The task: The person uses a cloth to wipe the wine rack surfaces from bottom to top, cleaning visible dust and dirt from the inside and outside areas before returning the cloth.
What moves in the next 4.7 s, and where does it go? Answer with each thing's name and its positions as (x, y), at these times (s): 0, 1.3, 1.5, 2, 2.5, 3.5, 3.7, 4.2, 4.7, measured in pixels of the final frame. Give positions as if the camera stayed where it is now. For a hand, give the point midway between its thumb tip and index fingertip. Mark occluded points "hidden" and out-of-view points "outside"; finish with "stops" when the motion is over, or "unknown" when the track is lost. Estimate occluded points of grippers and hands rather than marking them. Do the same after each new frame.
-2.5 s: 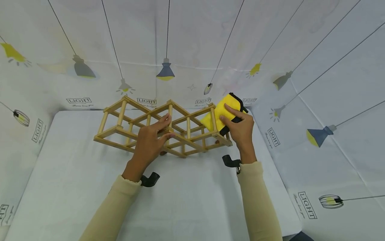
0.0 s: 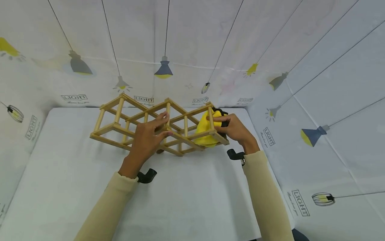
yellow cloth with black trim: (209, 128) (205, 131) (203, 131) (201, 131) (199, 130) (216, 128) (233, 111) (187, 109) (190, 101)
right hand: (214, 123) (206, 124) (206, 129) (203, 127) (201, 128) (222, 121) (235, 106) (192, 105) (193, 99)

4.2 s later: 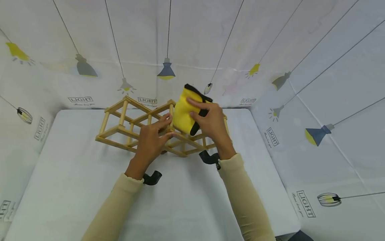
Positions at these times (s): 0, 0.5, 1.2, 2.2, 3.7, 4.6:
yellow cloth with black trim: (189, 110) (192, 102) (190, 109) (162, 131) stops
left hand: (179, 126) (180, 125) (180, 126) (137, 122) (131, 129) (131, 129)
right hand: (194, 106) (195, 99) (192, 108) (168, 129) (168, 124) (165, 124)

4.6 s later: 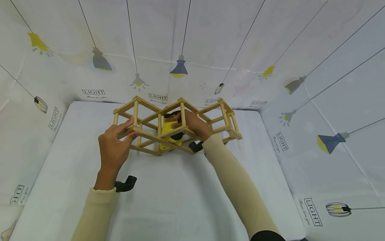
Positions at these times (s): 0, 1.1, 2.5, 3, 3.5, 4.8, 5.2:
yellow cloth with black trim: (171, 131) (162, 96) hidden (151, 102) (133, 80) (115, 109) (135, 68)
right hand: (176, 122) (167, 95) unknown

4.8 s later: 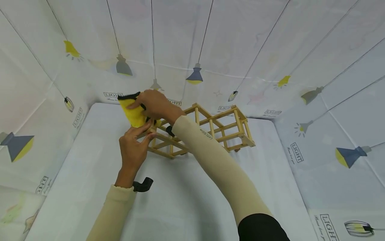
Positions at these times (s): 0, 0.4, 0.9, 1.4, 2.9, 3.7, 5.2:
yellow cloth with black trim: (134, 110) (155, 73) (166, 119) (152, 131) (161, 129) (206, 107) (247, 130)
left hand: (160, 128) (159, 127) (159, 127) (153, 128) (140, 138) (141, 138) (164, 131)
right hand: (140, 106) (159, 75) (170, 115) (157, 125) (167, 124) (213, 103) (255, 126)

